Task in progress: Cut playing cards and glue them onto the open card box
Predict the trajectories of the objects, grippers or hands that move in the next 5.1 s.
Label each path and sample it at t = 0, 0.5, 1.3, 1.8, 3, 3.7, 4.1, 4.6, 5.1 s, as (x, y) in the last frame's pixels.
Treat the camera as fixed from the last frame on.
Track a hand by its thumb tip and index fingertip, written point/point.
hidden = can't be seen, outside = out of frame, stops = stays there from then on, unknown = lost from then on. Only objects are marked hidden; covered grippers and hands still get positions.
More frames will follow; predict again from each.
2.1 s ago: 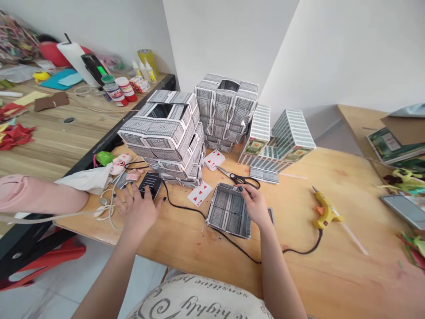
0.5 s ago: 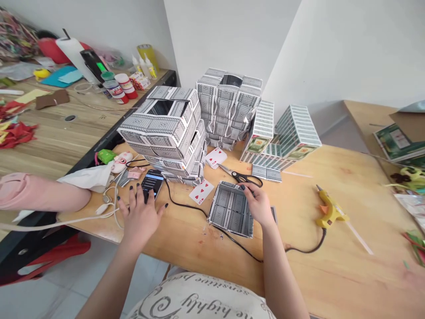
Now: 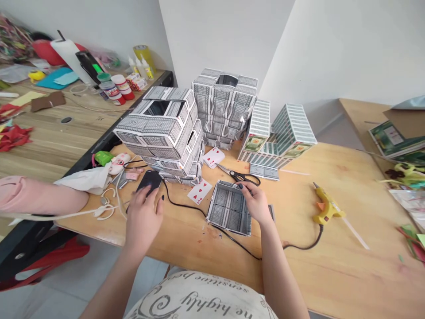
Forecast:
left hand: (161, 201)/(160, 190) (224, 178)/(232, 178) (228, 182)/(231, 183) (235, 184)/(235, 185) (236, 184)/(236, 185) (228, 178)/(236, 176) (218, 198)/(224, 176) (216, 192)/(220, 174) (216, 194)/(217, 176)
right hand: (242, 186)/(236, 183) (246, 185)/(238, 183) (239, 187)/(236, 185) (245, 187)/(239, 186) (243, 186)/(239, 183) (237, 183)/(230, 181) (246, 187)/(241, 181) (252, 191)/(250, 179) (246, 196)/(246, 182)

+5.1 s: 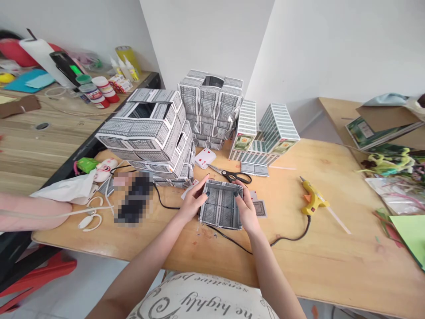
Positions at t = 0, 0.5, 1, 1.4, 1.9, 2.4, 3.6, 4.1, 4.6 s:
left hand: (209, 194)/(209, 176) (205, 194)/(206, 178) (207, 194)/(208, 178) (206, 199)/(210, 175) (204, 192)/(209, 174) (207, 193)/(212, 178) (205, 181)/(212, 179) (210, 182)/(215, 179) (207, 191)/(208, 182)
right hand: (237, 194)/(237, 181) (246, 194)/(239, 182) (246, 195)/(242, 182) (239, 203)/(241, 183) (240, 200)/(241, 182) (237, 199)/(239, 180) (243, 189)/(241, 181) (230, 185)/(226, 185) (225, 185)/(219, 183)

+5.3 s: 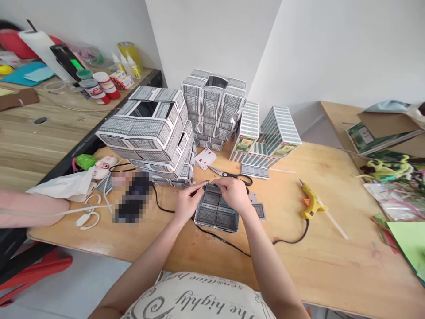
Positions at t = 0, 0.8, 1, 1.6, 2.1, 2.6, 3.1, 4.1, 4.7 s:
left hand: (203, 189)/(206, 184) (209, 187)/(215, 184) (205, 187)/(210, 183) (212, 182)/(219, 179) (211, 182)/(218, 181) (211, 181)/(220, 181) (211, 181)/(219, 184) (208, 198)/(216, 181) (214, 190)/(218, 180)
right hand: (220, 184)/(209, 184) (228, 188)/(220, 185) (229, 187)/(221, 185) (239, 184)/(231, 183) (238, 185)/(229, 184) (243, 186)/(230, 186) (240, 184)/(229, 186) (237, 200)/(233, 189) (234, 191)/(231, 182)

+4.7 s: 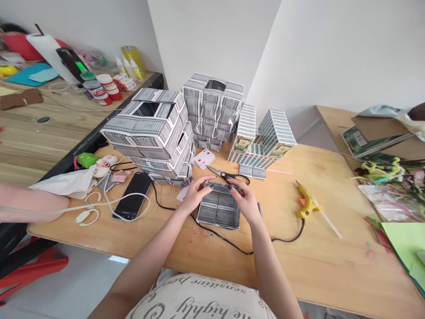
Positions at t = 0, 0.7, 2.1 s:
left hand: (212, 188)/(216, 178) (200, 181)/(202, 179) (151, 198)/(136, 190)

